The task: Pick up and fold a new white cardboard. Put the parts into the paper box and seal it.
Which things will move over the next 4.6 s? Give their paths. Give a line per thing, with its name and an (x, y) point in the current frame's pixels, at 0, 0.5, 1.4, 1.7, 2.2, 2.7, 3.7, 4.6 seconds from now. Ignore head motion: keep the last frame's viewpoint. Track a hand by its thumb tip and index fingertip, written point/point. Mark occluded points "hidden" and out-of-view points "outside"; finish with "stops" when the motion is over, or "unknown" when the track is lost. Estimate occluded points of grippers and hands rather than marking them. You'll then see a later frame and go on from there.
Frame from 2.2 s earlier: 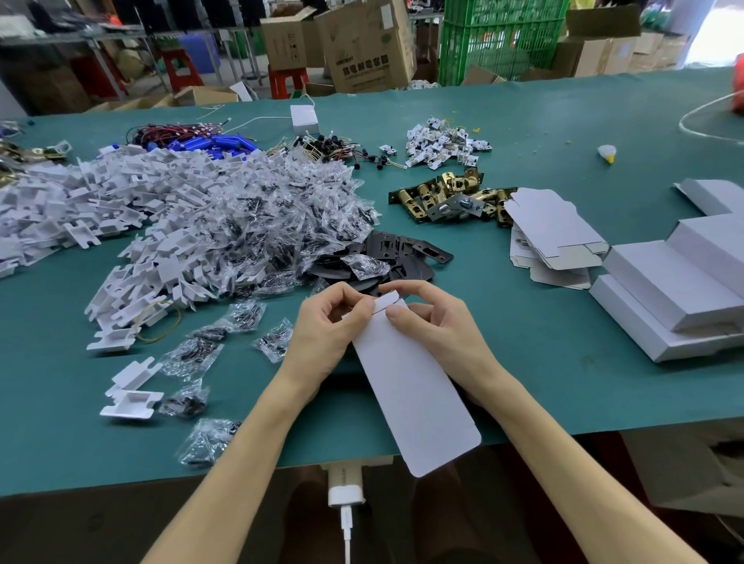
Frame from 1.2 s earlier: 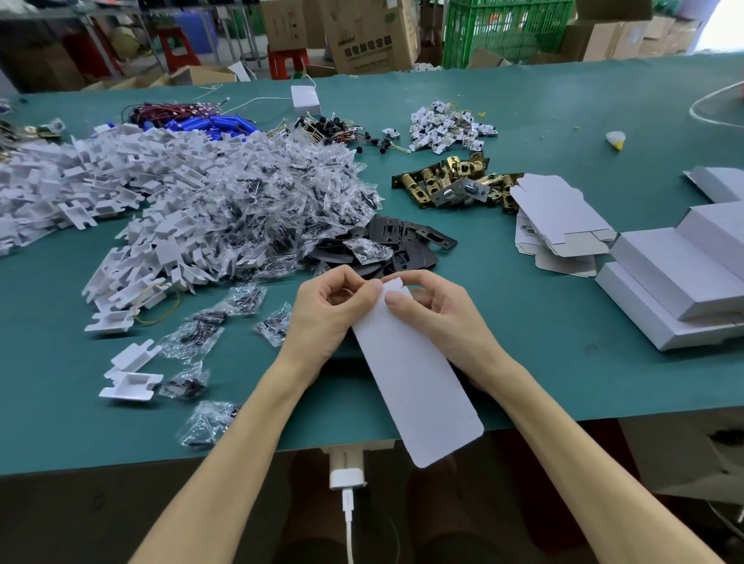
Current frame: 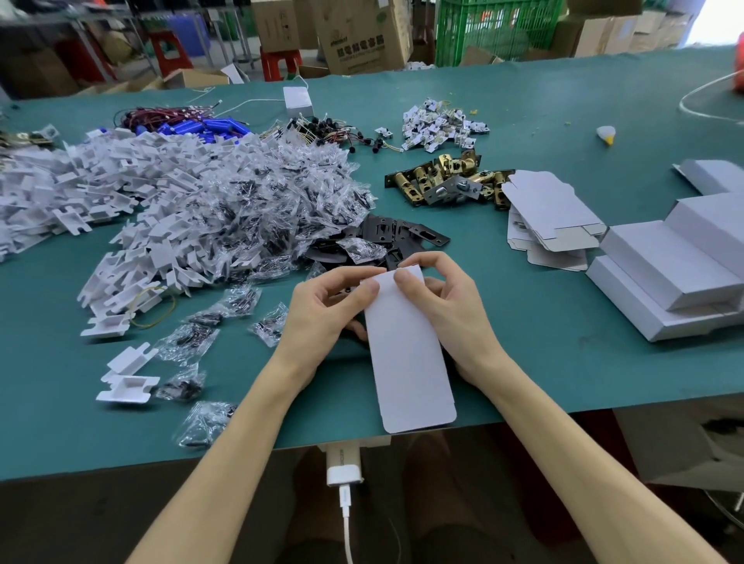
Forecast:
white cardboard box: (407, 349) (406, 354) (382, 247) (361, 253) (378, 264) (382, 267) (382, 271) (390, 281)
brass door latch: hidden hidden hidden hidden hidden hidden (420, 180) (386, 220)
left hand: (373, 286)/(380, 274) (370, 283)/(383, 281) (371, 279)/(369, 268) (364, 272)/(353, 273) (367, 281)/(363, 270) (374, 280)/(368, 270) (375, 285)/(371, 273) (381, 296)/(379, 271)
right hand: (400, 273)/(407, 270) (398, 273)/(410, 286) (422, 256)/(392, 273) (413, 262)/(400, 267) (397, 204)/(399, 186) (400, 208)/(405, 206) (434, 151)/(433, 161) (381, 174)/(381, 172)

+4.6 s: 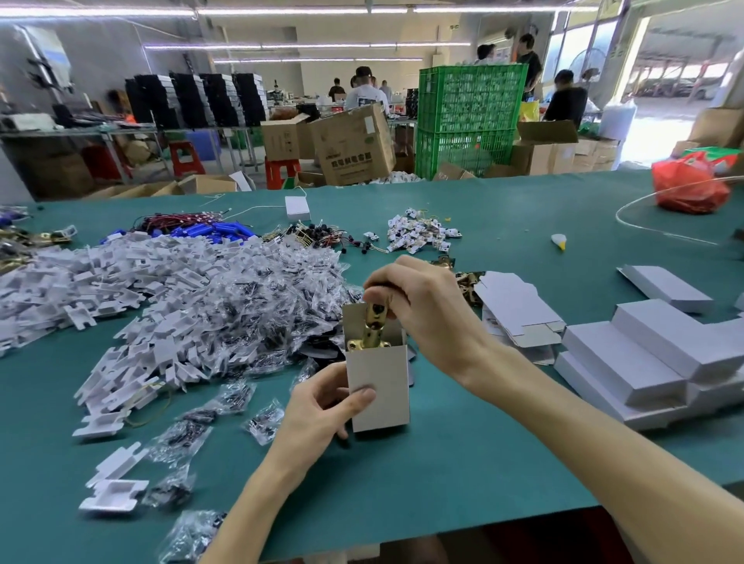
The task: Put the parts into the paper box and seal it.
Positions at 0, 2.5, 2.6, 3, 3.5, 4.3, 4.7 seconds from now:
white plastic insert: hidden (218, 333) (255, 305) (380, 321) (388, 328) (375, 328) hidden
right hand: (370, 291)/(369, 288) (220, 345)/(223, 325) (256, 318)/(264, 296) (381, 327)/(385, 308) (394, 321)/(393, 315) (372, 324)/(375, 318) (360, 308)/(340, 316)

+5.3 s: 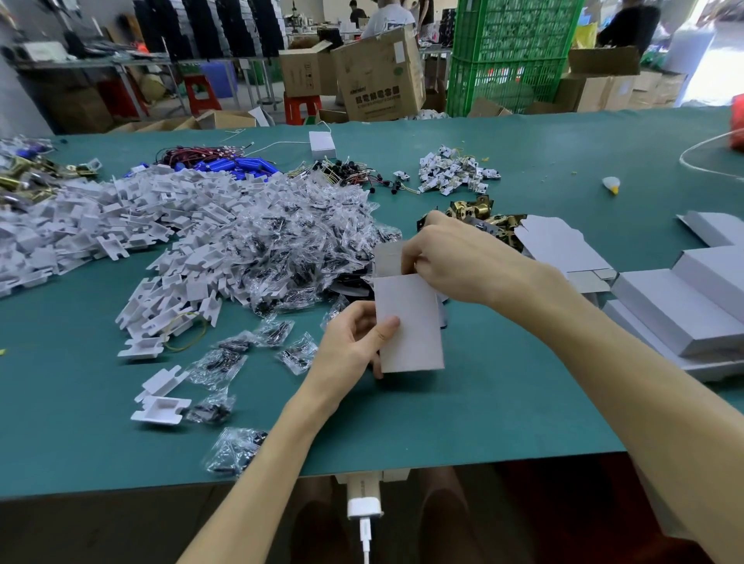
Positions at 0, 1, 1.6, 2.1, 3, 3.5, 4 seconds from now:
white cardboard box: (408, 316) (419, 328) (425, 331) (417, 332) (367, 304) (408, 321) (408, 320)
black strike plate: hidden hidden hidden hidden (433, 307) (449, 304) (472, 224)
left hand: (393, 317)/(390, 313) (416, 350)/(411, 318) (416, 353)/(418, 322) (417, 356)/(419, 336) (349, 284)/(365, 294) (402, 314)/(391, 301) (403, 320)/(392, 300)
right hand: (427, 256)/(403, 275) (455, 311)/(451, 311) (420, 274)/(423, 277) (394, 284)/(405, 280) (418, 328)/(428, 295) (429, 322)/(444, 292) (460, 235)/(464, 218)

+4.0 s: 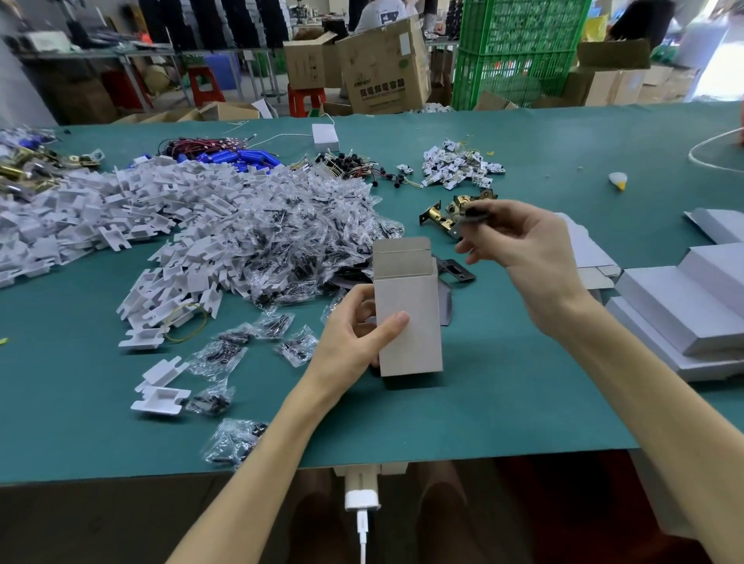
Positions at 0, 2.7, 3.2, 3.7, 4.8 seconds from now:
white cardboard box: (408, 314) hidden (411, 336) (415, 312) (420, 327)
small clear bag of screws: (296, 347) hidden (338, 233) (423, 226) (436, 287)

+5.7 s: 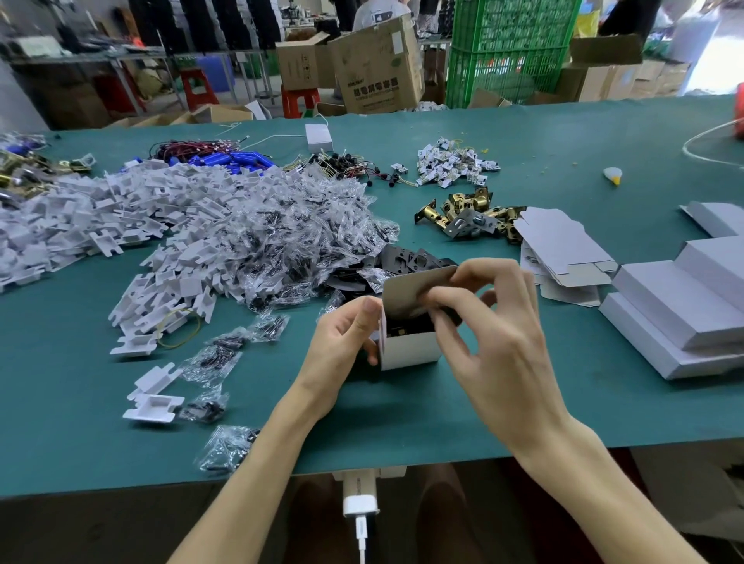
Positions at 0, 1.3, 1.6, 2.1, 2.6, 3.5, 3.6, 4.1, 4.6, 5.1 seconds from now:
white cardboard box: (413, 326) (405, 323) (404, 338) (402, 348) (403, 351) (402, 361) (401, 365) (403, 376) (402, 383) (396, 381)
left hand: (376, 292)/(406, 307) (377, 299)/(381, 273) (380, 302)/(385, 297) (378, 305)/(378, 306) (380, 304)/(391, 301) (380, 301)/(391, 298) (373, 296)/(390, 317) (388, 311)/(389, 316) (389, 318)/(384, 326) (390, 316)/(386, 324)
right hand: (444, 306)/(439, 292) (417, 300)/(417, 272) (420, 301)/(411, 300) (419, 305)/(409, 307) (425, 302)/(413, 306) (413, 308)/(412, 302) (410, 309)/(409, 311) (414, 316)/(408, 315) (410, 316)/(405, 313) (396, 334)/(405, 307)

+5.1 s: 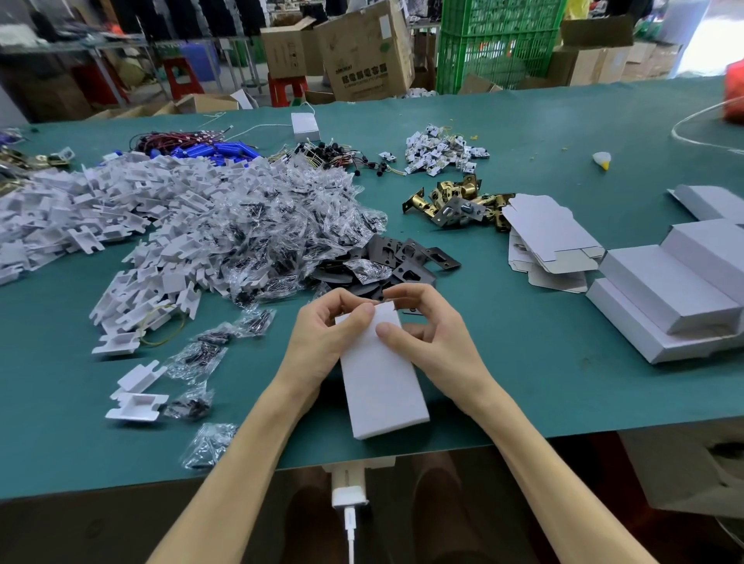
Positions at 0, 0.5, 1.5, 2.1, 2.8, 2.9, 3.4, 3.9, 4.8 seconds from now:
left hand: (375, 307)/(372, 315) (373, 306)/(370, 317) (373, 308)/(372, 317) (374, 309)/(373, 320) (372, 310)/(381, 313) (369, 310)/(380, 315) (367, 304)/(383, 311) (367, 305)/(381, 313) (380, 308)/(387, 315)
right hand: (382, 325)/(390, 297) (388, 320)/(391, 301) (378, 321)/(401, 312) (369, 326)/(395, 291) (379, 319)/(392, 317) stops

